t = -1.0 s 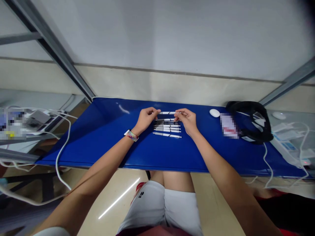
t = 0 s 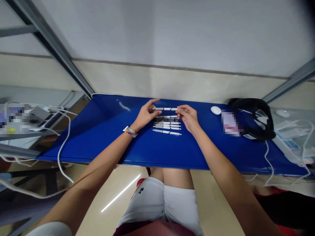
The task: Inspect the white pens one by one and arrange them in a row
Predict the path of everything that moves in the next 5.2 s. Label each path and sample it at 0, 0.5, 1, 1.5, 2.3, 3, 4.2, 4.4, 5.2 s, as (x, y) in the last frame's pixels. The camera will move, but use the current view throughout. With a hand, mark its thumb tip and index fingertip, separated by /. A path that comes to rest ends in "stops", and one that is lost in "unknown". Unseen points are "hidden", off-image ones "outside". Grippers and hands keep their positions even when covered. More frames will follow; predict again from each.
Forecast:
left hand: (162, 110)/(162, 107) (161, 110)/(160, 110) (157, 106)/(157, 105) (155, 104)/(154, 109) (153, 101)/(155, 111) (158, 107)/(160, 109) (159, 108)/(158, 108) (158, 106)/(159, 109) (160, 108)/(160, 106)
right hand: (177, 109)/(178, 109) (177, 109)/(178, 109) (182, 107)/(182, 106) (187, 106)/(187, 105) (188, 106)/(188, 105) (177, 109)/(177, 109) (178, 109)/(178, 108) (178, 109)/(178, 108) (184, 107)/(182, 105)

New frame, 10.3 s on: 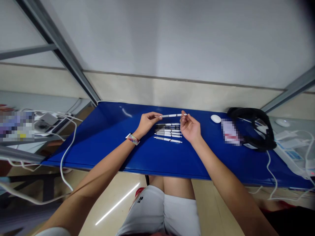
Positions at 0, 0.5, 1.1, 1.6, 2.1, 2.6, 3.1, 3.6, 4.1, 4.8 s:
white pen: (173, 115) (173, 116) (173, 116) (173, 116) (173, 115) (168, 121) (169, 124) stops
left hand: (163, 118)/(162, 116) (163, 118)/(162, 117) (163, 118)/(162, 117) (163, 119)/(163, 117) (162, 117)/(162, 115) (160, 119)/(162, 119) (160, 122)/(161, 124) (160, 123)/(161, 125) (162, 118)/(164, 117) (162, 118)/(165, 121)
right hand: (186, 115)/(184, 111) (186, 116)/(185, 112) (186, 116)/(186, 113) (186, 115)/(186, 112) (187, 112)/(183, 111) (178, 121)/(174, 120) (179, 123)/(175, 123) (178, 124)/(175, 124) (175, 122)/(171, 120) (173, 123)/(168, 124)

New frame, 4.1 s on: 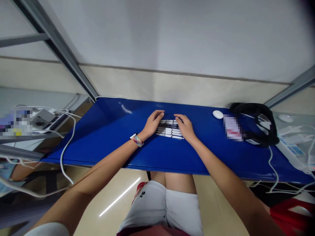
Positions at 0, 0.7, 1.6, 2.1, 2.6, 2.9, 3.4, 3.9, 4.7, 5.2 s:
white pen: (170, 136) (170, 136) (164, 143) (170, 122) (170, 114) (170, 114) (169, 114) (170, 113) (172, 110) (172, 110)
left hand: (163, 114)/(166, 113) (163, 114)/(167, 117) (157, 109)/(160, 114) (167, 115)/(168, 120) (164, 113)/(164, 113) (164, 114)/(162, 114) (162, 110)/(162, 115) (164, 113)/(162, 114) (158, 110)/(159, 108) (158, 107)/(156, 114)
right hand: (176, 117)/(173, 116) (174, 119)/(169, 120) (163, 144)/(164, 145) (170, 123)/(171, 125) (181, 114)/(179, 113) (179, 114)/(179, 113) (179, 114)/(179, 113) (181, 113)/(181, 112) (187, 110)/(186, 110) (190, 110)/(188, 110)

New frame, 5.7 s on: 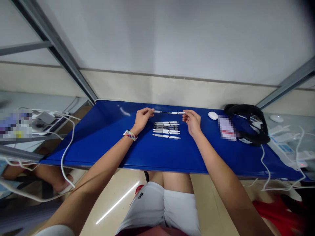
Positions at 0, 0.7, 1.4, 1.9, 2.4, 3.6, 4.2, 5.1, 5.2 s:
left hand: (155, 109)/(154, 115) (158, 111)/(154, 122) (161, 116)/(161, 112) stops
right hand: (185, 111)/(184, 112) (176, 115)/(176, 114) (177, 114)/(177, 114) (177, 114)/(177, 114) (182, 111)/(180, 109) (183, 112)/(183, 110) stops

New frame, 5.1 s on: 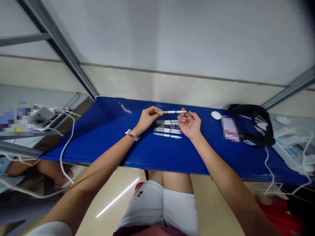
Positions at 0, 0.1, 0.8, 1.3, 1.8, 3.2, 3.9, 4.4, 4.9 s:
white pen: (172, 112) (172, 112) (173, 111) (171, 111) (172, 112) (169, 119) stops
left hand: (164, 114)/(162, 112) (164, 114)/(162, 112) (164, 114)/(162, 112) (164, 114)/(162, 112) (164, 114)/(162, 112) (161, 119)/(163, 120) (162, 119)/(163, 121) (164, 116)/(167, 117) (162, 114)/(165, 118)
right hand: (187, 112)/(186, 109) (187, 113)/(186, 110) (188, 112)/(186, 109) (185, 111)/(185, 108) (186, 112)/(185, 109) (180, 119)/(176, 120) (180, 120)/(176, 122) (173, 120)/(172, 116) (173, 120)/(171, 118)

